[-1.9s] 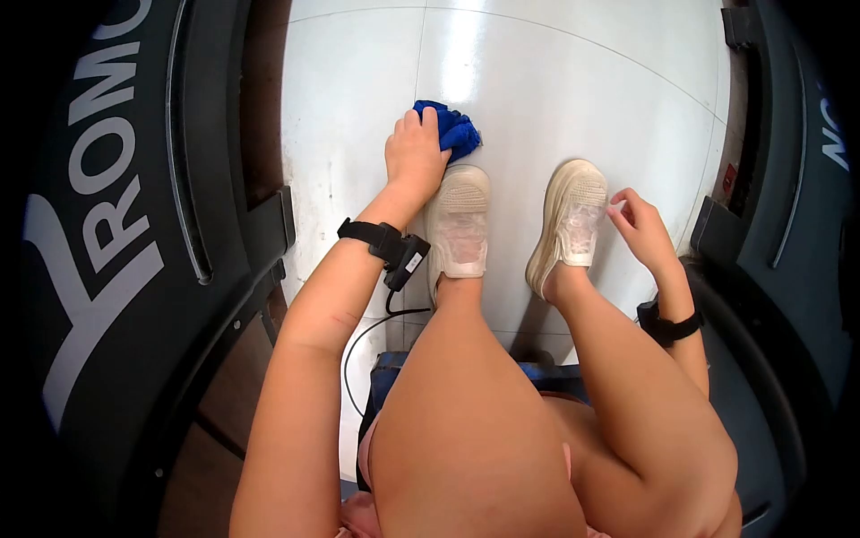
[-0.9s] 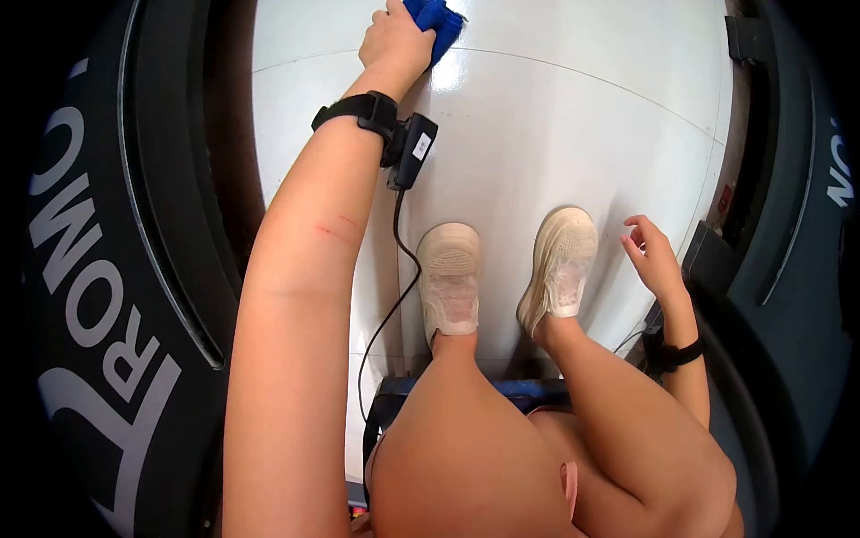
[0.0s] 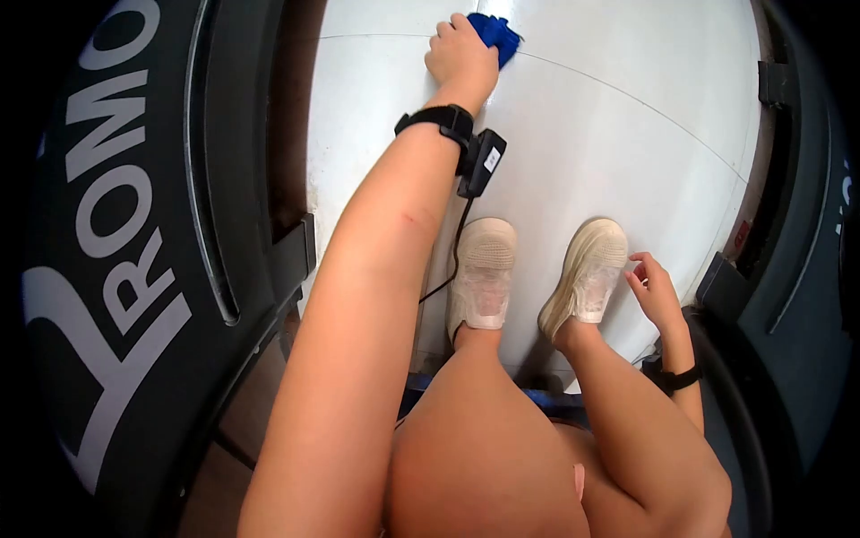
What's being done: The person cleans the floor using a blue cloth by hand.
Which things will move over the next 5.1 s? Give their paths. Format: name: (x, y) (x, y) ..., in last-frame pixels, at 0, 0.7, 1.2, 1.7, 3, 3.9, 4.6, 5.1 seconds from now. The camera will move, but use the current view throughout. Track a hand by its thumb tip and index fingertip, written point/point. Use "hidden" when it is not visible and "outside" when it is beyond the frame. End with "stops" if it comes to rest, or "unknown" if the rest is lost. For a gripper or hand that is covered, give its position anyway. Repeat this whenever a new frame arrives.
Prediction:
blue cloth: (492, 39) (281, 89) (397, 248) (351, 264) (365, 161) (372, 115) (344, 292) (341, 275)
left hand: (490, 45)/(459, 25) (286, 86)/(260, 100) (395, 269)/(378, 238) (351, 278)/(332, 257) (354, 173)/(345, 141) (367, 122)/(348, 103) (343, 308)/(330, 284) (337, 287)/(323, 264)
right hand: (614, 269)/(618, 250) (647, 276)/(654, 255) (621, 284)/(629, 258) (607, 307)/(616, 282) (625, 265)/(633, 239) (639, 260)/(645, 236) (619, 272)/(621, 247) (616, 254)/(616, 227)

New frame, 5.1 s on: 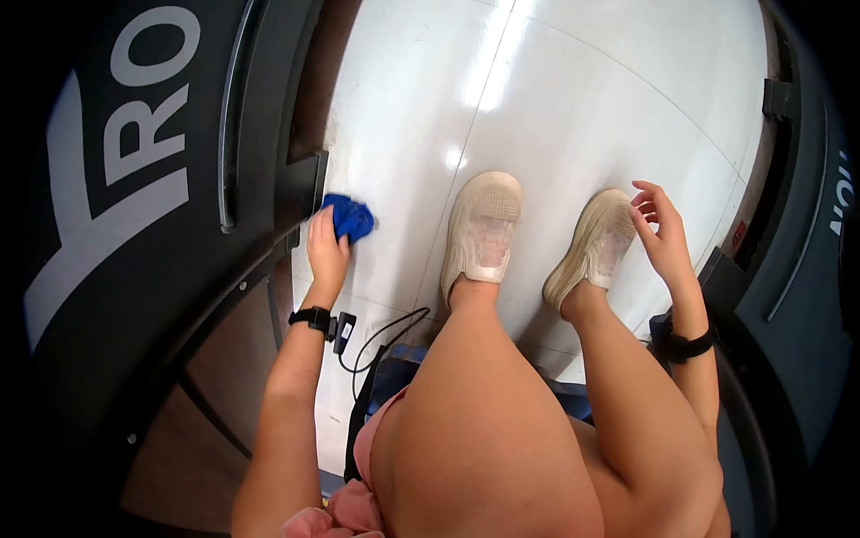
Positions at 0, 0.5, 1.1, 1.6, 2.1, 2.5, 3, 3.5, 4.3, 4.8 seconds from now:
blue cloth: (348, 217) (357, 66) (350, 250) (366, 162) (356, 217) (366, 240) (358, 183) (382, 180) (339, 109) (331, 103)
left hand: (341, 229)/(332, 201) (350, 66)/(336, 47) (344, 262)/(333, 235) (356, 174)/(346, 145) (345, 232)/(341, 205) (355, 254)/(354, 225) (345, 192)/(336, 165) (375, 190)/(365, 164) (328, 116)/(314, 110) (318, 110)/(295, 91)
right hand: (635, 208)/(635, 183) (642, 194)/(644, 170) (627, 229)/(629, 207) (636, 223)/(640, 199) (637, 239)/(641, 218) (633, 228)/(636, 205) (636, 231)/(642, 212) (628, 243)/(630, 221) (651, 207)/(652, 188) (661, 219)/(663, 201)

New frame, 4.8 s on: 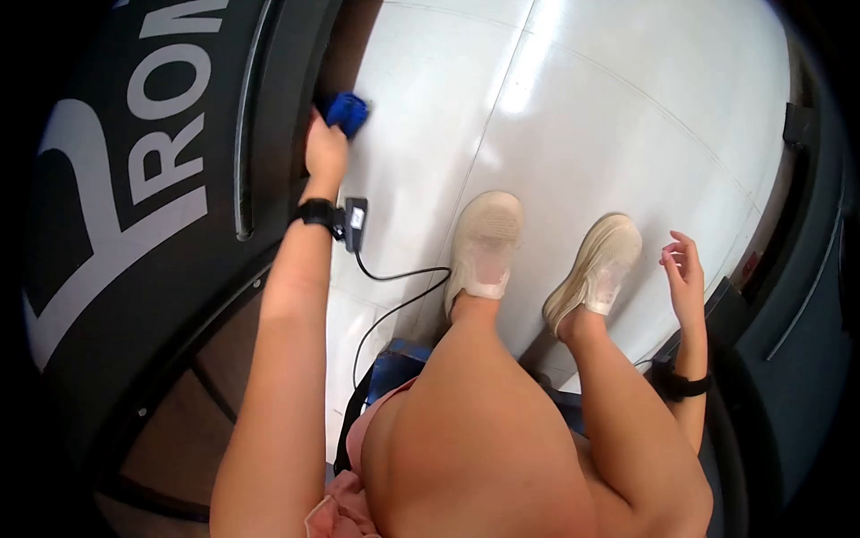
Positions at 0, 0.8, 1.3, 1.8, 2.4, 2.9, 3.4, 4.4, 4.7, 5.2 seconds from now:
blue cloth: (347, 114) (352, 125) (326, 96) (426, 137) (339, 79) (467, 77) (357, 39) (355, 76) (472, 104) (491, 49)
left hand: (334, 121)/(313, 101) (350, 135)/(332, 136) (320, 101)/(301, 105) (411, 153)/(404, 117) (330, 84)/(311, 86) (448, 89)/(450, 55) (349, 47)/(337, 35) (347, 83)/(328, 66) (469, 114)/(446, 87) (488, 62)/(478, 33)
right hand: (663, 251)/(667, 232) (641, 251)/(645, 231) (673, 264)/(679, 245) (649, 247)/(653, 227) (644, 243)/(648, 222) (639, 262)/(643, 243) (654, 229)/(657, 210) (647, 254)/(652, 233) (642, 257)/(648, 234) (628, 258)/(632, 237)

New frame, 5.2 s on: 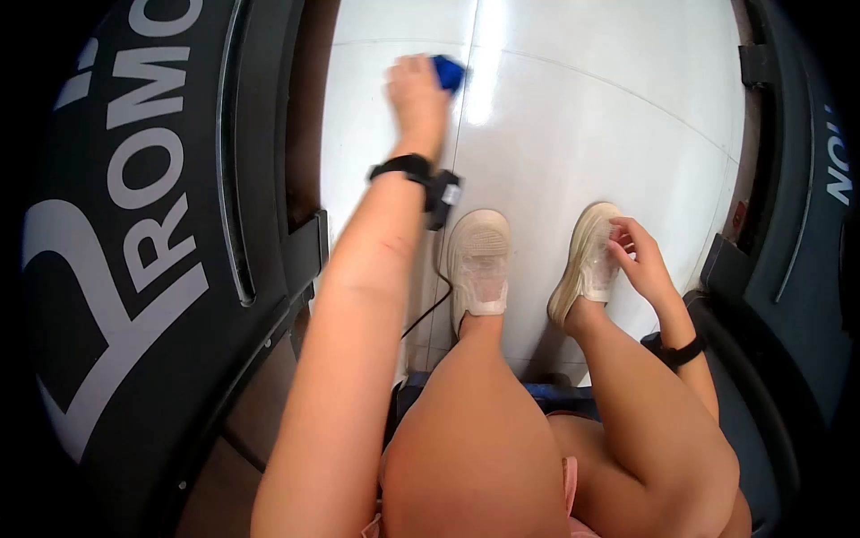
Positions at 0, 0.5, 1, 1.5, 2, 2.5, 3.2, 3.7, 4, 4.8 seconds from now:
blue cloth: (442, 74) (394, 99) (485, 201) (491, 164) (395, 122) (372, 153) (502, 158) (664, 345) (653, 310) (661, 228)
left hand: (442, 87)/(426, 61) (419, 124)/(440, 109) (490, 200)/(464, 179) (503, 170)/(488, 166) (360, 277)/(367, 273) (354, 272)/(363, 270) (413, 285)/(415, 269) (393, 272)/(381, 284) (432, 290)/(432, 280) (489, 98)/(506, 51)
right hand: (616, 244)/(615, 222) (620, 246)/(620, 227) (631, 268)/(630, 244) (525, 208)/(525, 160) (423, 136)/(401, 112) (405, 163)/(374, 141) (535, 173)/(517, 137) (658, 359)/(672, 350) (648, 324)/(660, 317) (652, 241)/(675, 226)

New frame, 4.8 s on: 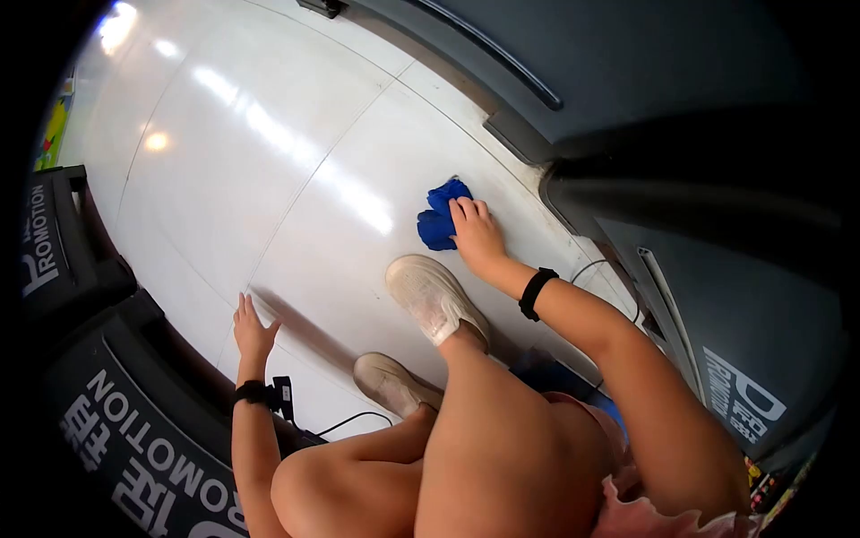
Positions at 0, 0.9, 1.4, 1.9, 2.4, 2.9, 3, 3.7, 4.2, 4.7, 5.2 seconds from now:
blue cloth: (445, 215) (395, 93) (343, 236) (544, 208) (645, 316) (664, 340) (667, 333) hidden (260, 136) (280, 214) (282, 215)
left hand: (275, 320)/(248, 292) (294, 303)/(253, 268) (289, 300)/(251, 267) (258, 307)/(256, 319) (166, 342)/(166, 368) outside outside unknown
right hand: (456, 230)/(451, 196) (409, 105)/(406, 78) (380, 237)/(345, 221) (560, 135)/(441, 149) (696, 291)/(627, 255) (677, 371)/(665, 315) (667, 361)/(671, 316) unknown

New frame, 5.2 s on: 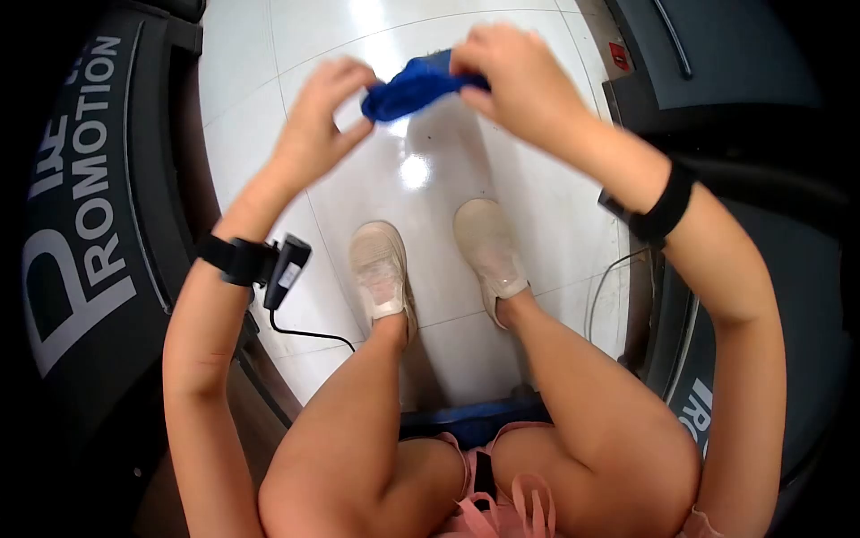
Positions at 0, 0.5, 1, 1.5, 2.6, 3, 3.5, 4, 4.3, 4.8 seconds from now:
blue cloth: (419, 87) (422, 202) (422, 185) (427, 197) (482, 185) (501, 215) (397, 170) (602, 230) (586, 213) (498, 139)
left hand: (365, 114)/(379, 83) (391, 250)/(403, 235) (393, 179)/(376, 172) (408, 211)/(409, 192) (365, 255)/(341, 271) (384, 270)/(365, 293) stops
right hand: (466, 87)/(461, 72) (453, 235)/(450, 229) (435, 166)/(434, 153) (443, 202)/(413, 152) (522, 203)/(500, 168) (524, 212)/(502, 194) (405, 149)/(384, 129) (615, 225)/(614, 201) (597, 220)/(605, 183) (516, 134)/(496, 106)

